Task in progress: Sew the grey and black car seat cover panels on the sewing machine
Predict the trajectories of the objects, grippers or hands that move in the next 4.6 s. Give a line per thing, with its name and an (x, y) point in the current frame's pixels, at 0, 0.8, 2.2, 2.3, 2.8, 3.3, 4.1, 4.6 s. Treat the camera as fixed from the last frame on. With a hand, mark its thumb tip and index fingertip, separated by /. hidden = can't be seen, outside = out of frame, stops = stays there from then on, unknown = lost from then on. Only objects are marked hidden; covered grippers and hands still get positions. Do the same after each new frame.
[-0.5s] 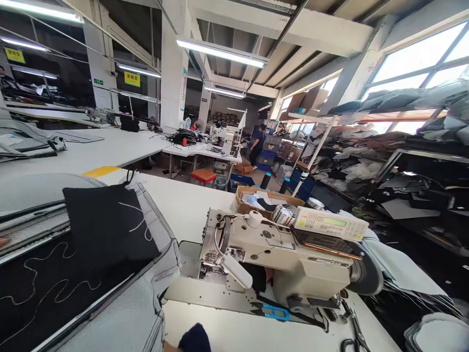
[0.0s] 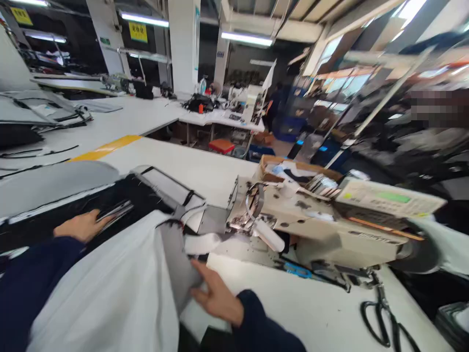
grey and black car seat cover: (110, 244) (86, 265) (106, 263) (106, 263) (105, 263) (121, 257) (126, 257) (127, 254)
left hand: (120, 205)/(103, 219) (198, 241)/(208, 229) (211, 241)/(212, 236) (211, 240)/(213, 235) (213, 239)/(215, 233) (226, 236)/(225, 232) (228, 241)/(225, 242) (225, 241)/(223, 243)
right hand: (187, 297)/(186, 263) (195, 273)/(188, 267) (211, 263)/(204, 259) (211, 263)/(204, 259) (212, 261)/(206, 260) (228, 257)/(220, 255) (225, 262)/(222, 267) (229, 257)/(224, 260)

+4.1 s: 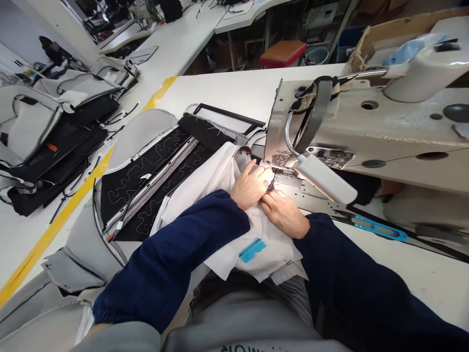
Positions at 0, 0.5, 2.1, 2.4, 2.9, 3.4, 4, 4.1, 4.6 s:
grey and black car seat cover: (172, 191) (173, 189) (164, 185) (152, 172) (163, 177) (170, 165) (169, 167) (170, 165) (171, 163)
left hand: (267, 184)/(264, 184) (264, 183)/(263, 185) (191, 176)/(212, 142) (205, 199)/(207, 161) (196, 218)/(195, 187) (265, 185)/(265, 186) (256, 176)/(255, 177) (258, 181)/(254, 182) (262, 183)/(258, 185)

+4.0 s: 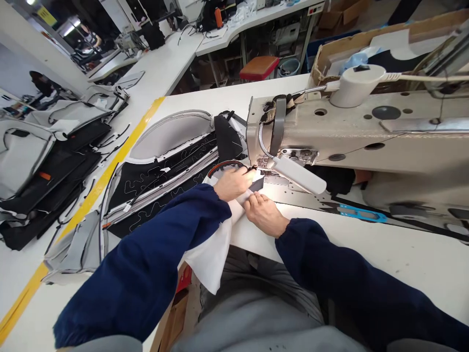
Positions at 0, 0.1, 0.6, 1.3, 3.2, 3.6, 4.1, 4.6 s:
grey and black car seat cover: (165, 181) (166, 180) (167, 177) (166, 182) hidden (178, 111) (127, 170) (120, 167)
left hand: (247, 180)/(247, 181) (250, 184)/(247, 186) (254, 186)/(250, 189) (261, 184)/(257, 184) unknown
right hand: (252, 203)/(251, 206) (254, 203)/(252, 207) (258, 207)/(252, 200) (257, 202)/(254, 195) unknown

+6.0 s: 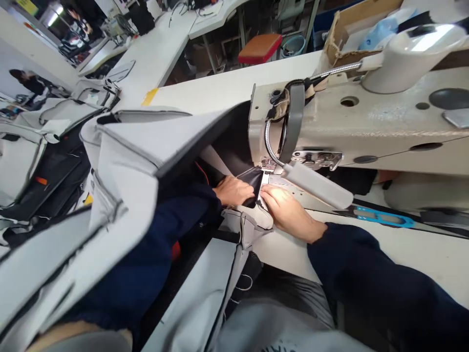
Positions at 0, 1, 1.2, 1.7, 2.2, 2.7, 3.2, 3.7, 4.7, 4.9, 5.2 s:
grey and black car seat cover: (147, 196) (156, 201) (162, 201) (169, 199) (165, 198) (173, 187) (178, 185) (180, 190) (190, 176) (189, 174) (187, 173)
left hand: (254, 189)/(245, 188) (256, 184)/(264, 178) (255, 186)/(265, 184) (257, 186)/(266, 185) (255, 186)/(265, 183) (253, 187)/(264, 189) (253, 182)/(263, 185) (260, 190)/(261, 189) (253, 170)/(263, 174) stops
right hand: (270, 203)/(259, 194) (273, 199)/(266, 202) (272, 199)/(261, 198) (274, 197)/(271, 206) (270, 191)/(266, 199) (267, 224)/(262, 214) (266, 202)/(262, 200) (262, 207)/(256, 199) (256, 198)/(256, 182) stops

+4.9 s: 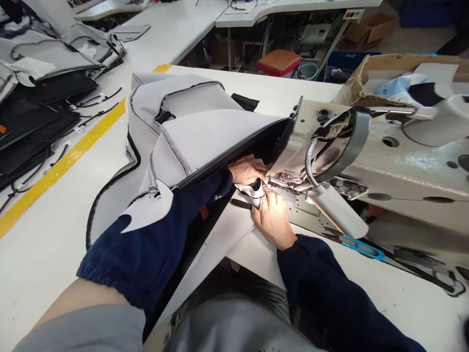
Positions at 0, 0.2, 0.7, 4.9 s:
grey and black car seat cover: (191, 166) (189, 164) (185, 173) (65, 264)
left hand: (257, 177)/(265, 183) (256, 177)/(264, 183) (254, 203)/(258, 200) outside

